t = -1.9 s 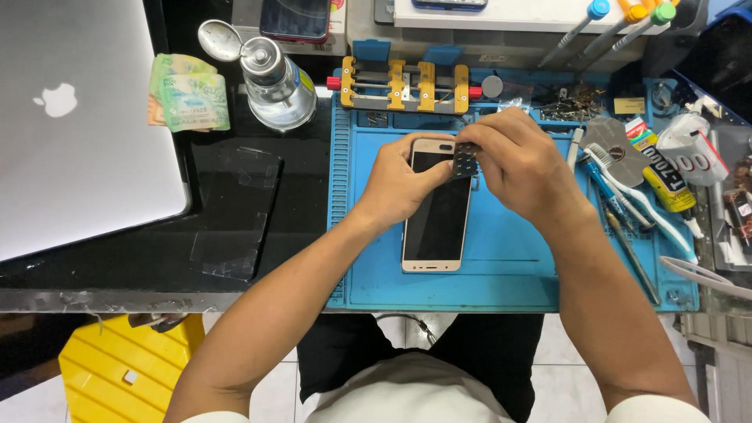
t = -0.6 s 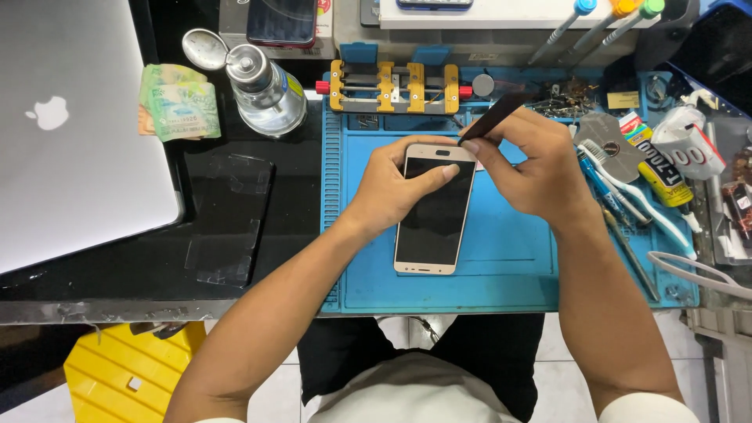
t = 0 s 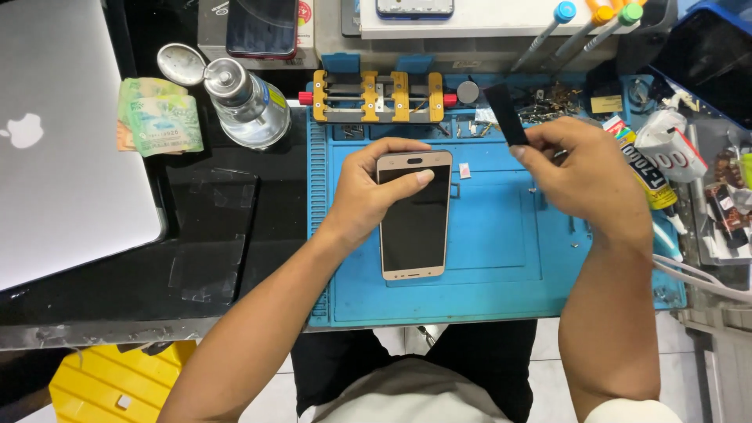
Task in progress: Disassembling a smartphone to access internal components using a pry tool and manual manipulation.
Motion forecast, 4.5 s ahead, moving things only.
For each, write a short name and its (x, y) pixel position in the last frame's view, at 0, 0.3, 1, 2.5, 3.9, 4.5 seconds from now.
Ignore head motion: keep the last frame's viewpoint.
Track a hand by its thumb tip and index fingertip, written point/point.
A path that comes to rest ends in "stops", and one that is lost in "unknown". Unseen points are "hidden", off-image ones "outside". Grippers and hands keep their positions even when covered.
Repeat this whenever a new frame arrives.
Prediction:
gold smartphone: (415, 215) (414, 215) (416, 221) (412, 240) (425, 219) (426, 217)
thin black plastic strip: (508, 119) (536, 127) stops
flat curved metal pry tool: hidden hidden (603, 118) (179, 22) (513, 101) (474, 124)
left hand: (430, 176)/(429, 153) (428, 174)/(428, 151) (432, 187)/(436, 158) (438, 177)/(429, 175) (439, 183)/(449, 157) (440, 182)/(445, 159)
right hand: (516, 152)/(522, 151) (550, 158)/(557, 141) (613, 118)/(618, 105) (268, 63)/(254, 43) (494, 144)/(507, 114) (472, 153)/(490, 138)

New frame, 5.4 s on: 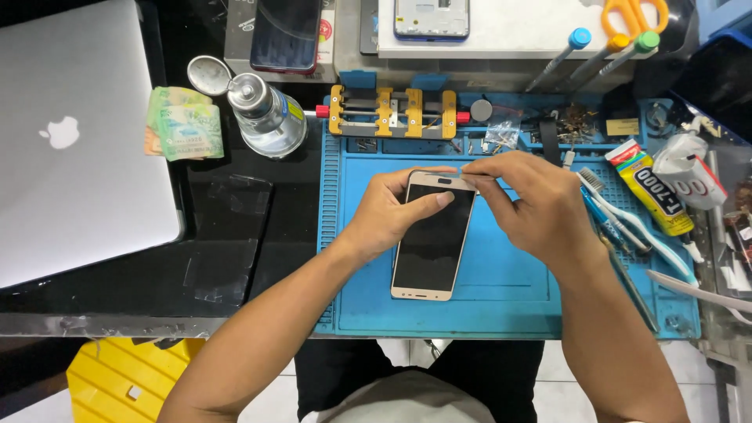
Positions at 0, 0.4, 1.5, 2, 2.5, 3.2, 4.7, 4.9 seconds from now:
gold smartphone: (434, 236) (433, 238) (434, 240) (430, 234) (426, 223) stops
flat curved metal pry tool: (472, 175) (464, 166) (457, 161) (499, 116) (497, 140) (483, 150) (479, 162) (480, 168)
left hand: (450, 197)/(455, 176) (452, 198)/(453, 176) (448, 197)/(450, 183) (449, 192)/(449, 167) (426, 173)/(425, 146) (424, 174)/(422, 152) stops
right hand: (472, 172)/(465, 168) (471, 173)/(468, 165) (460, 170)/(465, 165) (468, 155)/(479, 156) (467, 162)/(476, 166) (465, 166)/(467, 162) (458, 176)/(464, 169) (461, 181)/(467, 173)

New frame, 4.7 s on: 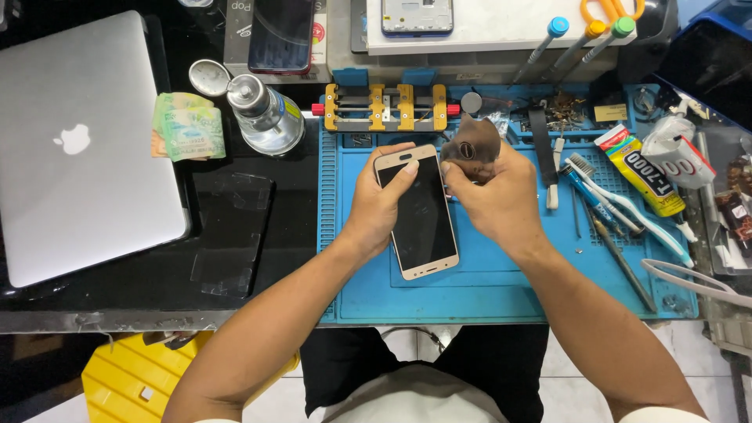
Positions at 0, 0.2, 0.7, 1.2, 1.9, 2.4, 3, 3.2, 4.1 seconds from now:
flat curved metal pry tool: (469, 149) (470, 155) (475, 159) (479, 153) (480, 146) stops
right hand: (449, 163)/(454, 157) (453, 169)/(458, 161) (443, 175)/(447, 171) (448, 173)/(444, 171) (451, 169)/(452, 165) (453, 168)/(453, 164) (452, 172)/(450, 169) stops

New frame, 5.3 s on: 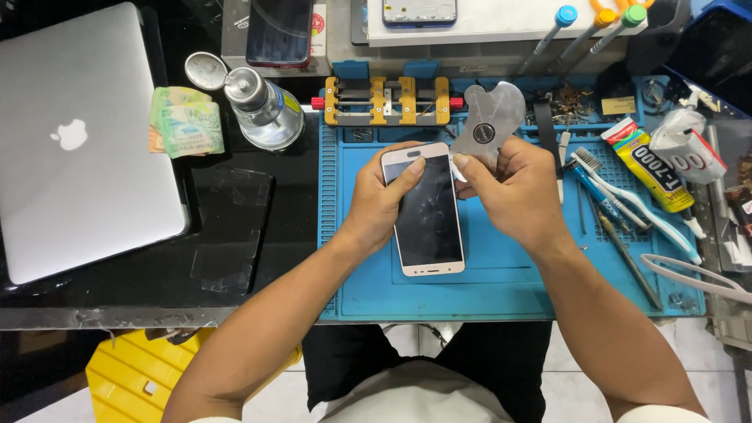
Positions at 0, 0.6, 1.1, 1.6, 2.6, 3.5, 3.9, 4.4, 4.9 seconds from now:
left hand: (422, 160)/(420, 142) (424, 163)/(421, 145) (430, 166)/(425, 146) (431, 167)/(427, 146) (433, 168)/(430, 147) (431, 167)/(430, 146) (428, 168)/(429, 147) (434, 169)/(437, 146) (460, 187)/(446, 151)
right hand: (455, 158)/(459, 166) (460, 157)/(459, 161) (457, 155)/(455, 161) (464, 156)/(462, 161) (469, 152)/(464, 149) (471, 157)/(463, 146) (472, 159)/(464, 147) (472, 156)/(464, 143) (463, 158)/(456, 143)

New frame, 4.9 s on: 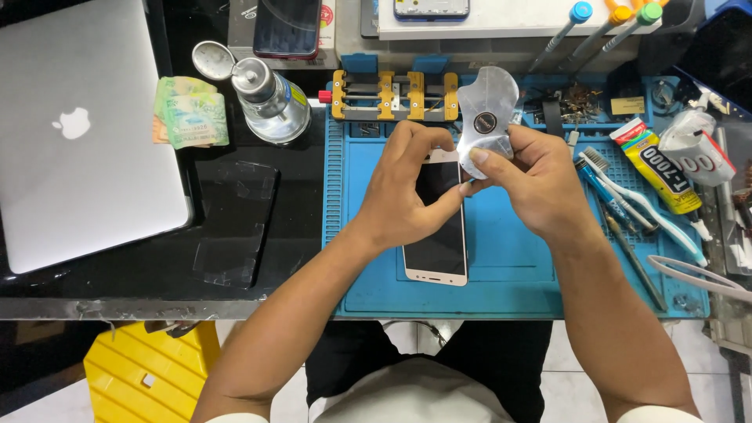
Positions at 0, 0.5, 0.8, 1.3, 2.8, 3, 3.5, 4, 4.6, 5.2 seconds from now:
gold smartphone: (434, 217) (432, 219) (430, 220) (428, 221) (424, 222) (423, 225) (420, 229) (421, 229) (427, 219) (428, 219)
flat curved metal pry tool: (485, 122) (481, 124) (479, 126) (475, 125) outside (250, 12) (237, 17) (243, 14) (520, 125) (491, 145)
left hand: (468, 184)/(455, 147) (464, 187)/(451, 148) (465, 186)/(448, 151) (467, 186)/(442, 146) (462, 178)/(443, 116) (465, 176)/(445, 117) (464, 174)/(442, 131) (464, 175)/(440, 146) (443, 151)/(439, 146) (441, 148)/(440, 146)
right hand: (471, 155)/(464, 140) (468, 154)/(463, 144) (466, 156)/(460, 149) (463, 154)/(457, 150) (271, 41)/(294, 46) (264, 51)/(289, 53) (270, 52)/(282, 46) (255, 47)/(283, 51) (491, 146)/(501, 150) (462, 161)/(473, 170)

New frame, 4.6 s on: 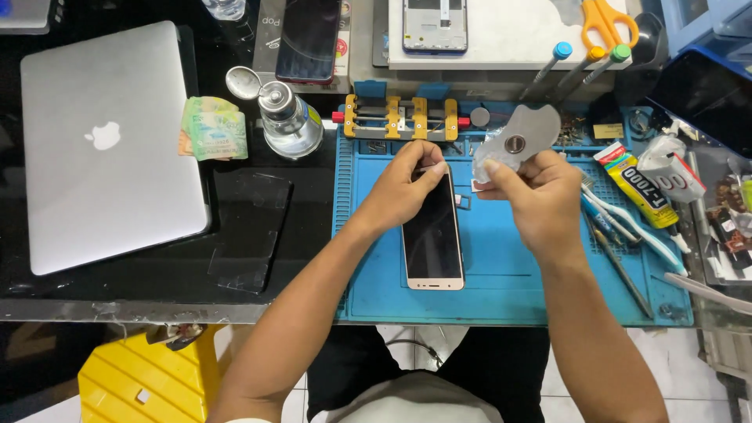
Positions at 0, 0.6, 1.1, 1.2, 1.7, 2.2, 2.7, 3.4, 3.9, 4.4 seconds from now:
flat curved metal pry tool: (515, 143) (490, 160) (488, 165) (488, 165) (490, 174) (490, 171) (492, 177) (492, 177) (491, 168) (495, 162)
right hand: (489, 162)/(499, 166) (464, 174)/(474, 183) (464, 178)/(471, 186) (464, 179)/(470, 186) (468, 189)/(470, 195) (465, 185)/(465, 194) (465, 189)/(462, 194) (467, 181)/(465, 183) (467, 172)/(468, 172) (467, 165)/(469, 163)

